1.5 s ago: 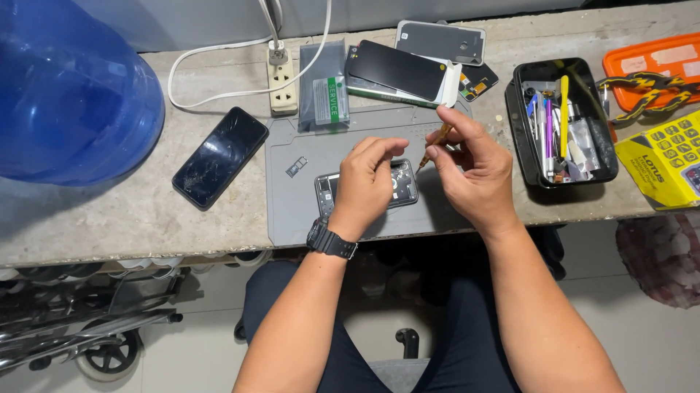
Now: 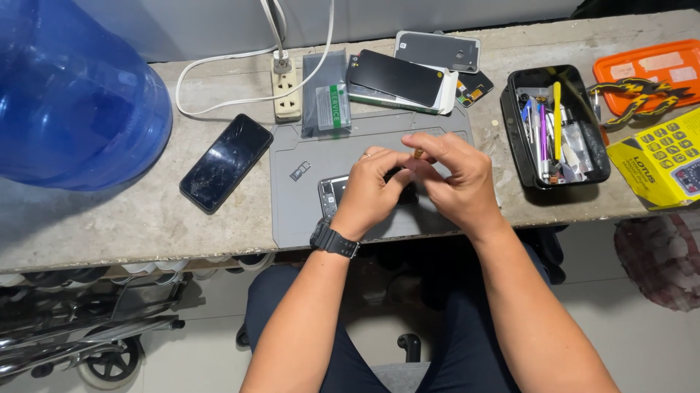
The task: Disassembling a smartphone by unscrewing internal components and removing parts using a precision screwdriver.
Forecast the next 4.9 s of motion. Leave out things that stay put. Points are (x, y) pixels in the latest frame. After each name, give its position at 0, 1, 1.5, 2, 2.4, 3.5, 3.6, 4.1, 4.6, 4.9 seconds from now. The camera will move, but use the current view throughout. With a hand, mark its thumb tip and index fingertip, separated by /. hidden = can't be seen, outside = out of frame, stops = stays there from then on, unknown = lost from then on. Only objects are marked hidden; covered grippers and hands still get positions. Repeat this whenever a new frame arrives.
gold precision screwdriver: (418, 156) (421, 150) (421, 153) (408, 155) (398, 157) (366, 145) stops
metal tweezers: hidden hidden hidden hidden (453, 152) (430, 183) (430, 184) (428, 182) stops
left hand: (414, 171)/(416, 169) (414, 168)/(419, 163) (415, 169)/(417, 158) (420, 175)/(415, 162) (420, 170)/(399, 165) (400, 151)/(388, 150) (401, 151)/(388, 151) (395, 148)/(384, 149) stops
right hand: (414, 159)/(405, 141) (419, 153)/(413, 127) (419, 154)/(412, 129) (410, 160)/(408, 139) (448, 153)/(447, 133) (425, 186)/(419, 179) (425, 184)/(420, 181) (423, 183)/(419, 179) (422, 179)/(418, 178) (426, 186)/(419, 182)

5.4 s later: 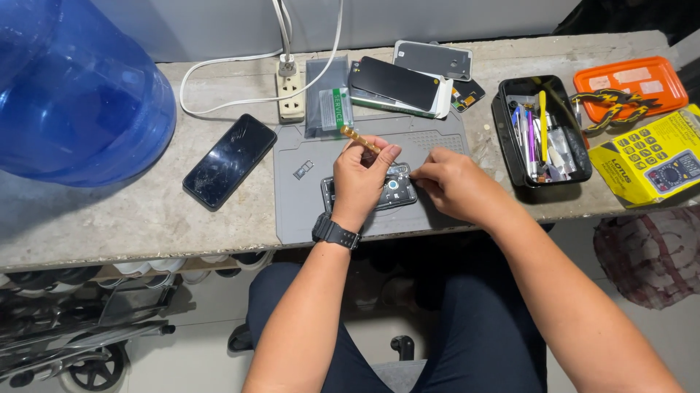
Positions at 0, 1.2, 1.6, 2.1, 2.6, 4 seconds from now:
gold precision screwdriver: (363, 142) (362, 141) (361, 144) (425, 153) (432, 154) hidden
metal tweezers: (422, 180) hidden (436, 145) hidden hidden (441, 141)
left hand: (396, 145)/(385, 148) (397, 145)/(386, 147) (394, 147)/(385, 137) (425, 178)/(424, 176) (419, 172)/(425, 161) (426, 176)/(423, 165)
right hand: (423, 180)/(416, 181) (429, 132)/(424, 127) (435, 144)/(431, 136) (423, 157)/(424, 132) (423, 155)/(429, 130) (424, 161)/(422, 140)

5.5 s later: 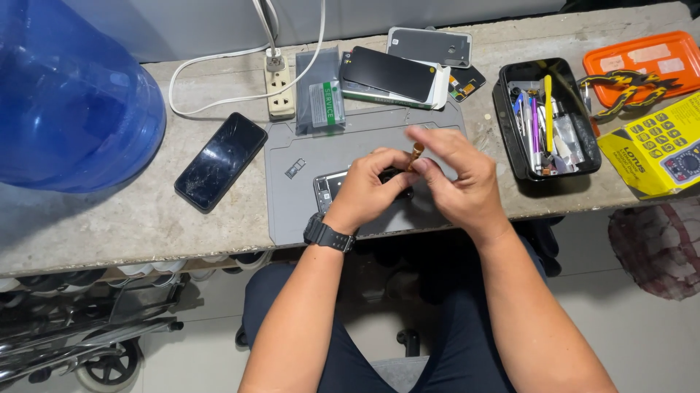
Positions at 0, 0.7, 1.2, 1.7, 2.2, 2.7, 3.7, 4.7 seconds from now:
gold precision screwdriver: (416, 155) (365, 146) (358, 142) (358, 142) (357, 142) (356, 142) (353, 140) (423, 159)
metal tweezers: hidden (433, 177) hidden hidden hidden hidden (424, 126) (434, 142)
left hand: (418, 177)/(416, 168) (403, 155)/(378, 154) (398, 149)/(376, 151) (398, 148)/(376, 152) (399, 148)/(377, 152) (397, 148)/(375, 151) (385, 143)/(375, 139) (421, 180)/(427, 174)
right hand: (413, 158)/(411, 132) (430, 180)/(422, 170) (420, 192)/(414, 184) (421, 191)/(417, 188) (419, 189)/(410, 184) (419, 185)/(411, 183) (424, 124)/(418, 118) (421, 167)/(431, 132)

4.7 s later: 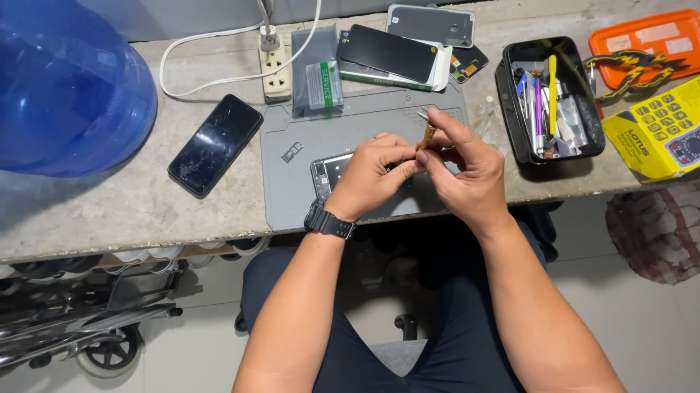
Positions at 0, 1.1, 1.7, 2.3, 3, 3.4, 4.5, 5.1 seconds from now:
gold precision screwdriver: (424, 142) (417, 149) (413, 149) (412, 150) (405, 151) (405, 148) (408, 143) (412, 143)
left hand: (422, 164)/(428, 158) (390, 188)/(389, 141) (387, 184)/(392, 148) (408, 167)/(406, 172) (414, 170)/(403, 165) (412, 168)/(401, 165) (406, 165)/(404, 160) (408, 166)/(404, 155)
right hand: (422, 150)/(433, 113) (409, 156)/(416, 125) (398, 155)/(409, 125) (400, 153)/(400, 132) (400, 156)/(390, 138) (399, 153)/(389, 132) (401, 150)/(398, 127) (400, 149)/(403, 119)

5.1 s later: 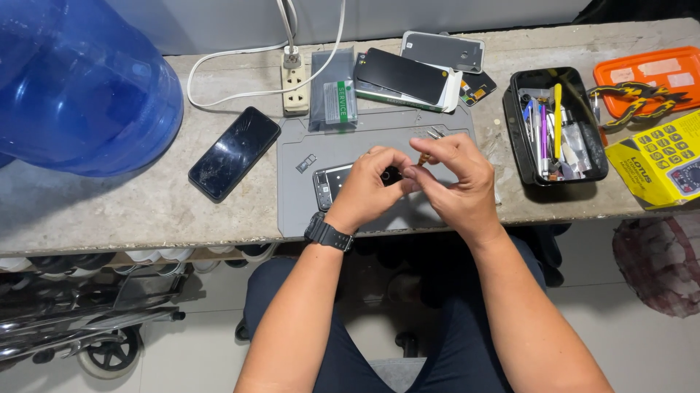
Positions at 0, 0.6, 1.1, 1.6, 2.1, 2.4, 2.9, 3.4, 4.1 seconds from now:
gold precision screwdriver: (422, 160) (423, 162) (421, 161) (450, 152) (429, 162) (429, 175) (429, 175) (460, 151) (459, 153)
metal tweezers: (442, 136) (442, 136) (442, 136) (442, 136) (442, 136) (458, 147) (448, 161) (462, 160) (416, 189)
left hand: (417, 182)/(414, 171) (418, 182)/(410, 173) (401, 176)/(410, 172) (401, 176)/(408, 172) (396, 193)/(398, 189) (392, 189)/(389, 162) (399, 201)/(392, 158) (400, 200)/(390, 157) (399, 189)/(385, 150)
right hand: (411, 165)/(415, 137) (412, 166)/(420, 135) (417, 168)/(423, 131) (444, 153)/(466, 115) (427, 170)/(419, 149) (455, 156)/(451, 141) (449, 172)/(446, 156) (446, 156)/(457, 137) (419, 188)/(414, 182)

